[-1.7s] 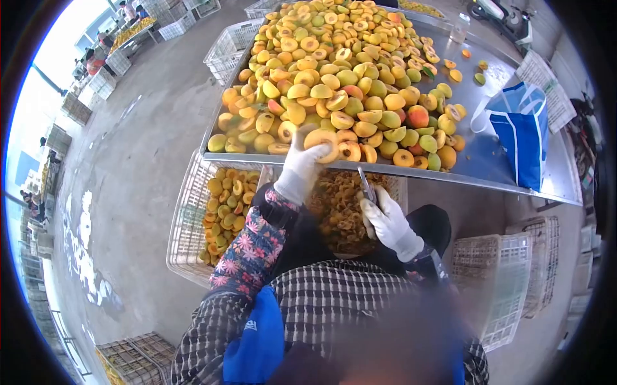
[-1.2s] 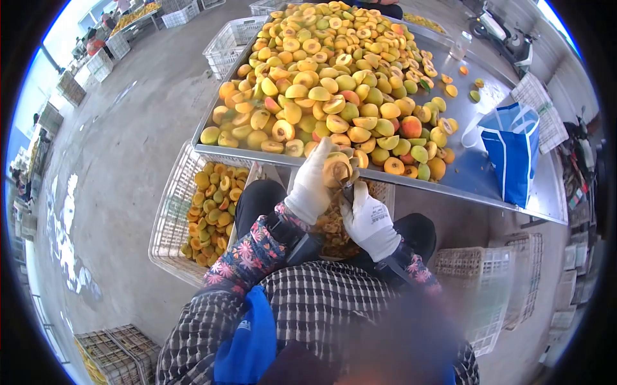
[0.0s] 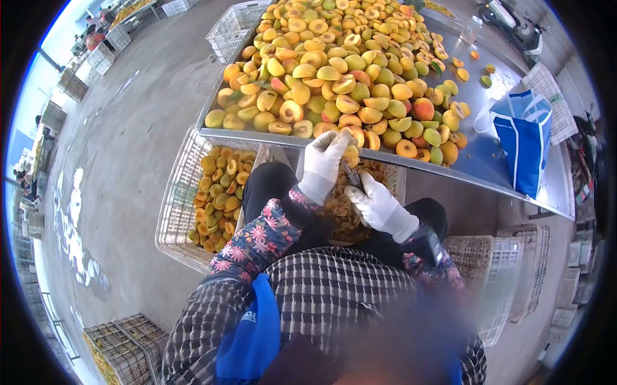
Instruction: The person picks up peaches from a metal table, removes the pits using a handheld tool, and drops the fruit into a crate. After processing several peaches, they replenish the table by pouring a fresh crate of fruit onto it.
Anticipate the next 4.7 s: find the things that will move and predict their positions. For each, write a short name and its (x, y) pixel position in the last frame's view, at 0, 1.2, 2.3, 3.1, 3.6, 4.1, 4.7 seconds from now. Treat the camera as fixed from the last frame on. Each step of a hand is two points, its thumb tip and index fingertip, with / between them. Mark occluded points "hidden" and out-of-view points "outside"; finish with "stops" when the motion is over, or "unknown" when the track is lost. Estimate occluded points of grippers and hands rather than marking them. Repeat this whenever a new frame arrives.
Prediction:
metal pitting tool: (353, 178) (339, 180) (363, 208) (349, 195) (335, 160) (334, 177) (336, 171)
orange-yellow peach half: (348, 154) (336, 161) hidden hidden hidden hidden hidden
yellow peach half: (280, 128) (280, 128) (280, 128) (273, 110) (322, 145) (324, 159) (327, 152)
left hand: (344, 133)/(351, 140) (324, 130)/(339, 140) (230, 150)/(223, 143) (269, 105)/(275, 101) (293, 119)/(326, 121) (304, 125)/(332, 141) (304, 133)/(324, 133)
right hand: (349, 192)/(351, 181) (340, 189)/(332, 199) (367, 218)/(365, 217) (350, 207)/(349, 210) (337, 176)/(343, 153) (334, 190)/(342, 175) (333, 185)/(340, 176)

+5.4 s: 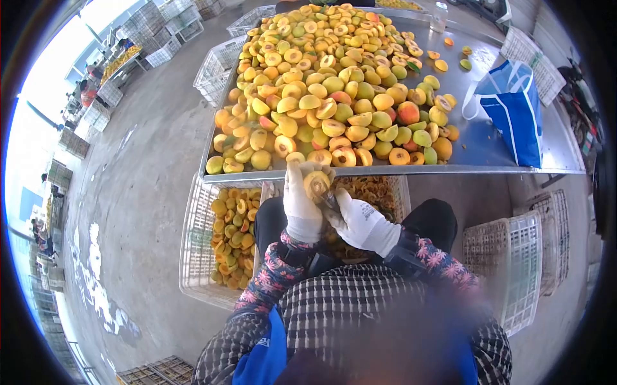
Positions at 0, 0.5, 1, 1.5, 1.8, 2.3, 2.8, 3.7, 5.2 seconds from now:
metal pitting tool: (330, 200) (330, 212) (338, 217) (358, 221) (371, 226) (366, 221) (351, 194) (350, 186) (345, 212)
yellow peach half: (317, 184) (322, 196) (328, 198) (319, 187) (253, 193) hidden hidden hidden hidden
yellow-green peach half: (295, 158) (295, 158) (295, 158) (295, 158) (295, 158) (293, 160) (309, 159) (333, 169) (337, 192)
left hand: (289, 165)/(312, 167) (312, 159)/(333, 183) (320, 162)/(332, 182) (298, 167)/(321, 165) (260, 205)/(257, 182) (294, 162)/(280, 160) (305, 151)/(308, 139) (319, 155)/(332, 146) (321, 168)/(338, 187)
right hand: (330, 215)/(334, 198) (330, 223)/(327, 213) (344, 213)/(334, 230) (360, 229)/(359, 228) (373, 234)/(371, 215) (371, 232)/(365, 210) (352, 213)/(353, 195) (346, 200)/(350, 175) (347, 224)/(350, 205)

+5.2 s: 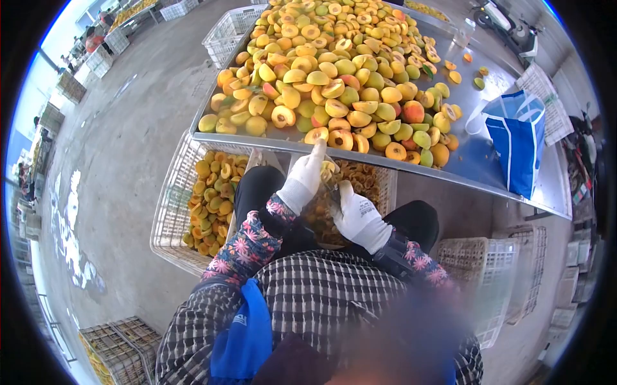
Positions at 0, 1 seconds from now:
left hand: (318, 144)/(330, 168) (318, 132)/(336, 162)

